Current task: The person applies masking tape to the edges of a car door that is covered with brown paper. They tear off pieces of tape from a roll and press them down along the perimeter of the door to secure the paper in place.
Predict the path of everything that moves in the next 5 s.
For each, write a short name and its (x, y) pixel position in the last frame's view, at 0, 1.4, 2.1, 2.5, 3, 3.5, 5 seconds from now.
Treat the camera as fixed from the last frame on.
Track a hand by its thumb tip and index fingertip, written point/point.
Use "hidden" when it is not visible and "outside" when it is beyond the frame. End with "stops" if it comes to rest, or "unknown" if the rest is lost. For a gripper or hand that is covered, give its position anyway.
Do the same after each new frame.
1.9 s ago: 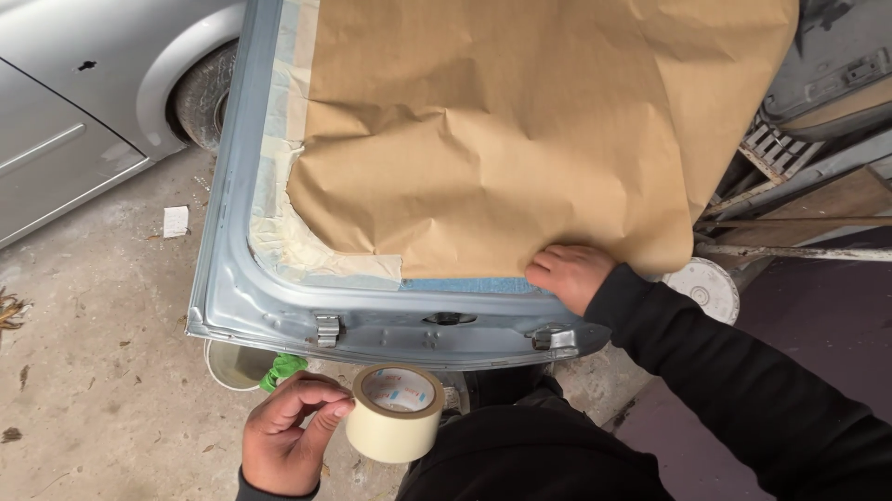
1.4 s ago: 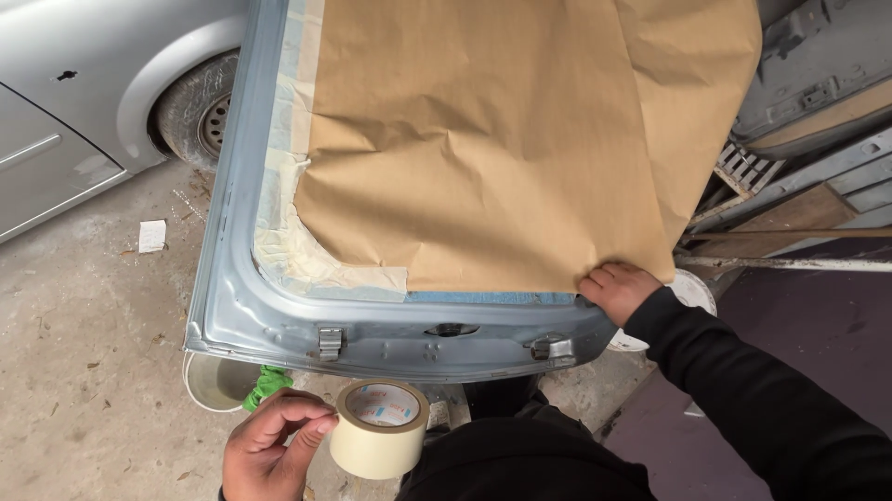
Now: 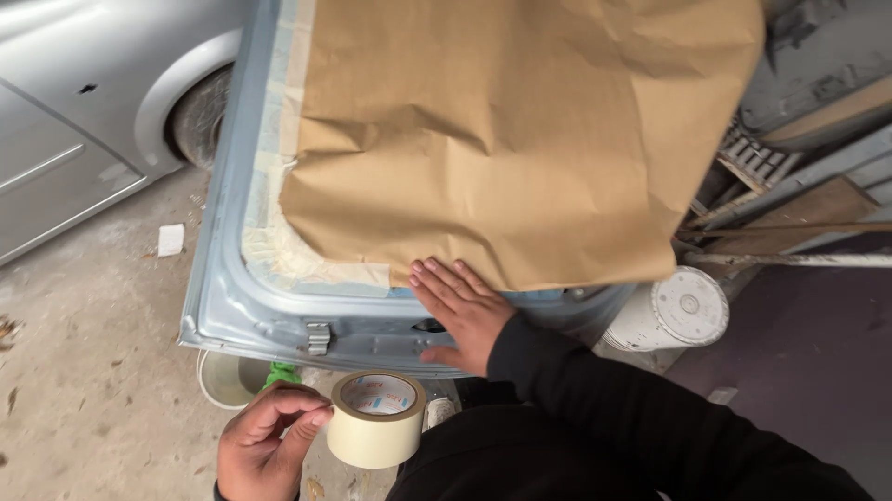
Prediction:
right hand: (419, 357)/(415, 277) (586, 275)/(599, 278) (559, 272)/(557, 272) (538, 287)/(559, 283) (544, 295)/(532, 287) (506, 288)/(508, 282) (414, 349)/(422, 285)

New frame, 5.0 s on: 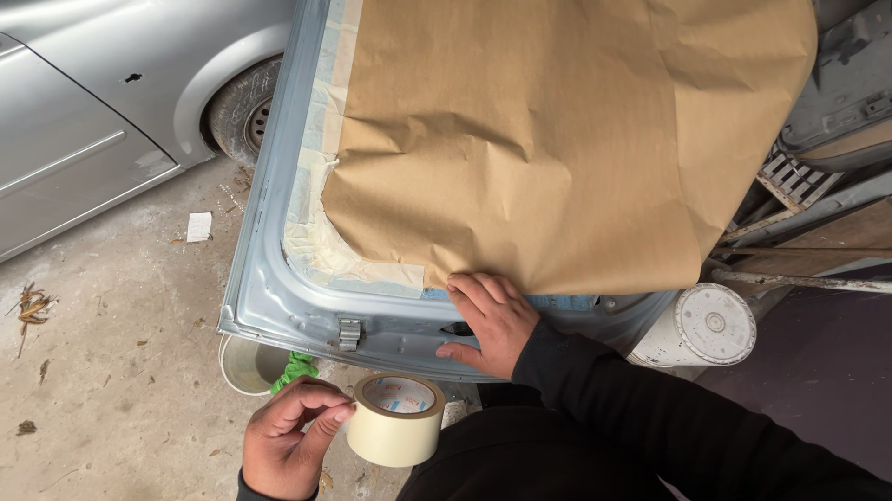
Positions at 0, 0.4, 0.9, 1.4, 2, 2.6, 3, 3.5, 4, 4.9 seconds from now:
roll of cream masking tape: (394, 419) (393, 418) (396, 414) (402, 410) (417, 406) (502, 375) (415, 435) (341, 194) (350, 183) (350, 183)
strip of masking tape: hidden hidden hidden hidden hidden (435, 416) (265, 454) (195, 500) (381, 424) (478, 340)
left hand: (351, 413)/(347, 407) (349, 413)/(346, 410) (350, 408)/(350, 406) (356, 403)/(356, 401) (373, 403)/(369, 395) (377, 438)/(385, 436) (214, 473)/(215, 463) outside (365, 464)/(337, 458) (430, 345)/(417, 307)
right hand: (438, 350)/(449, 287) (436, 351)/(444, 278) (522, 346)/(539, 289) (580, 319)/(592, 299) (601, 302)/(614, 279) (488, 400)/(472, 350) outside/(430, 499) (359, 240)/(300, 185) (437, 363)/(414, 340) (524, 350)/(545, 343)

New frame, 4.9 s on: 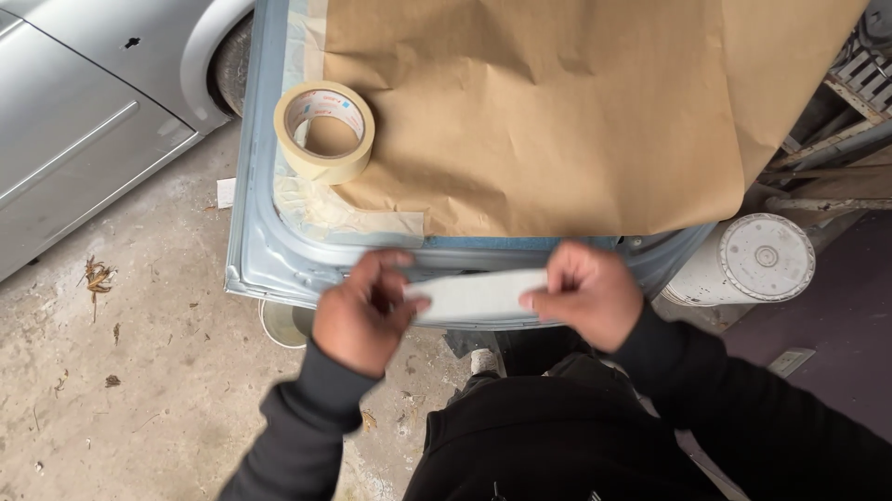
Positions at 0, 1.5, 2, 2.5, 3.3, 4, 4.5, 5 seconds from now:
strip of masking tape: (477, 295) (474, 228) stops
left hand: (425, 303)/(408, 264) (424, 244)/(418, 200) (421, 242)/(412, 199) (419, 243)/(412, 202) (418, 251)/(418, 210) (415, 248)/(412, 187) (449, 303)/(426, 240) (492, 312)/(479, 249)
right hand: (529, 303)/(552, 295) (517, 247)/(528, 221) (514, 247)/(524, 222) (514, 249)/(522, 223) stops

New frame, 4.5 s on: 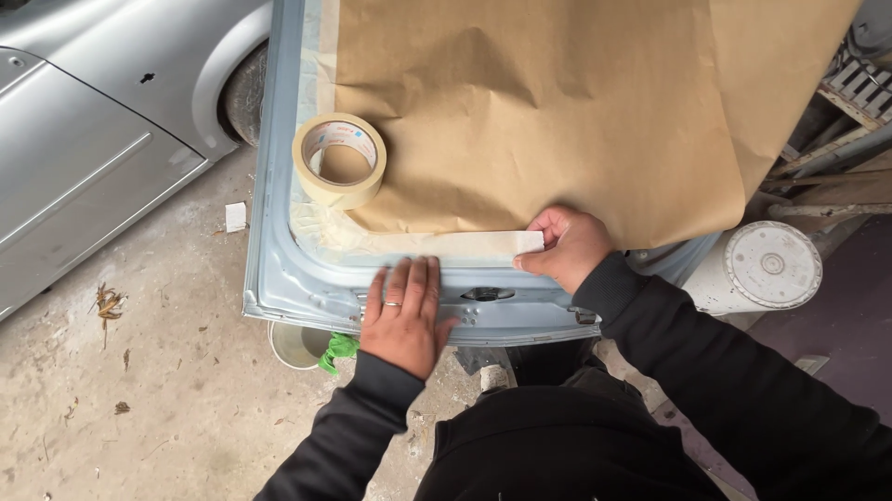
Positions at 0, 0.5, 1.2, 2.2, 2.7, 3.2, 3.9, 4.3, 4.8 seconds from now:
left hand: (458, 319)/(435, 259) (500, 327)/(486, 266) (500, 321)/(506, 262) (492, 323)/(482, 259) (456, 315)/(440, 261) (456, 315)/(430, 254) (457, 316)/(445, 252) (463, 310)/(446, 252) (464, 318)/(441, 257)
right hand: (530, 266)/(531, 244) (525, 268)/(529, 245) (531, 268)/(544, 247) (513, 337)/(500, 299) (506, 335)/(484, 288) (495, 347)/(465, 275) (485, 361)/(469, 260) (503, 361)/(503, 254) (513, 354)/(518, 256)

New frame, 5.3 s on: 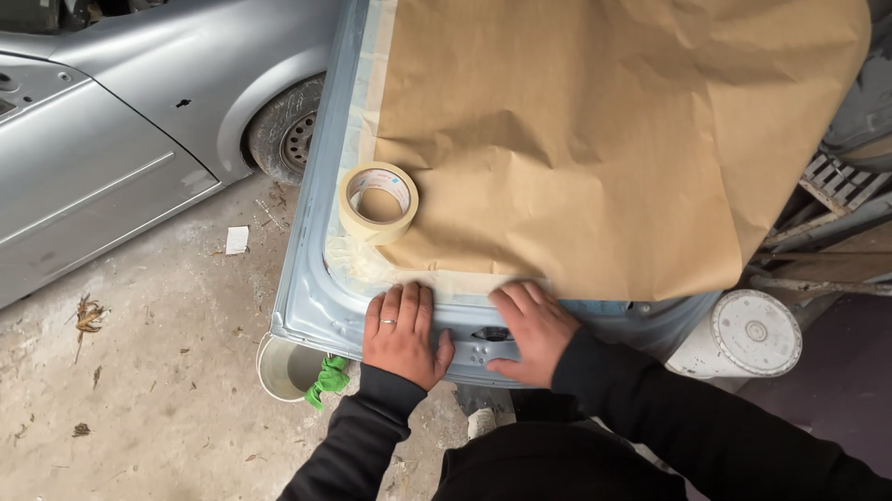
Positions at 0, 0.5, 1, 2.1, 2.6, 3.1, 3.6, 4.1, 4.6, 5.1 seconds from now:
roll of cream masking tape: (378, 203) (378, 203) (378, 203) (418, 327) (556, 443) outside (565, 446) (410, 208) (370, 201) (318, 194)
strip of masking tape: hidden hidden hidden hidden hidden outside outside outside outside (581, 483)
left hand: (447, 332)/(422, 282) (450, 335)/(429, 288) (445, 334)/(424, 292) (434, 380)/(373, 317) (528, 441)/(527, 440) outside outside outside outside (576, 494)/(558, 477)
right hand: (490, 363)/(485, 296) (536, 377)/(530, 301) (534, 369)/(528, 303) (439, 374)/(443, 345) outside/(565, 455) outside (563, 488)/(562, 480) (400, 265)/(374, 237) (410, 271)/(381, 210) (613, 479)/(584, 399)

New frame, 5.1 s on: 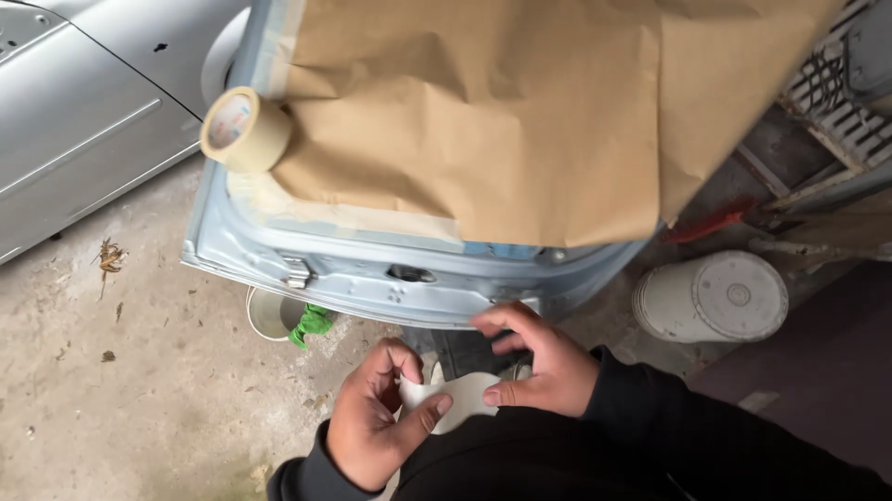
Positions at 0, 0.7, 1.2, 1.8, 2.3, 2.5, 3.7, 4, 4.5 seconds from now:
strip of masking tape: (450, 398) (482, 332) (492, 227) (493, 229) (505, 222) (504, 229) stops
left hand: (441, 407)/(416, 386) (451, 337)/(414, 268) (447, 230)/(441, 222) (453, 239)/(436, 206) (465, 235)/(442, 205) (465, 238)/(443, 208) (460, 242)/(443, 204) (463, 246)/(436, 210) (510, 301)/(511, 253)
right hand: (489, 400)/(476, 324) (535, 335)/(536, 333) (527, 245)/(537, 228) (527, 247)/(540, 230) (539, 238)/(552, 223) (535, 248)/(547, 230) (533, 252)/(541, 234) stops

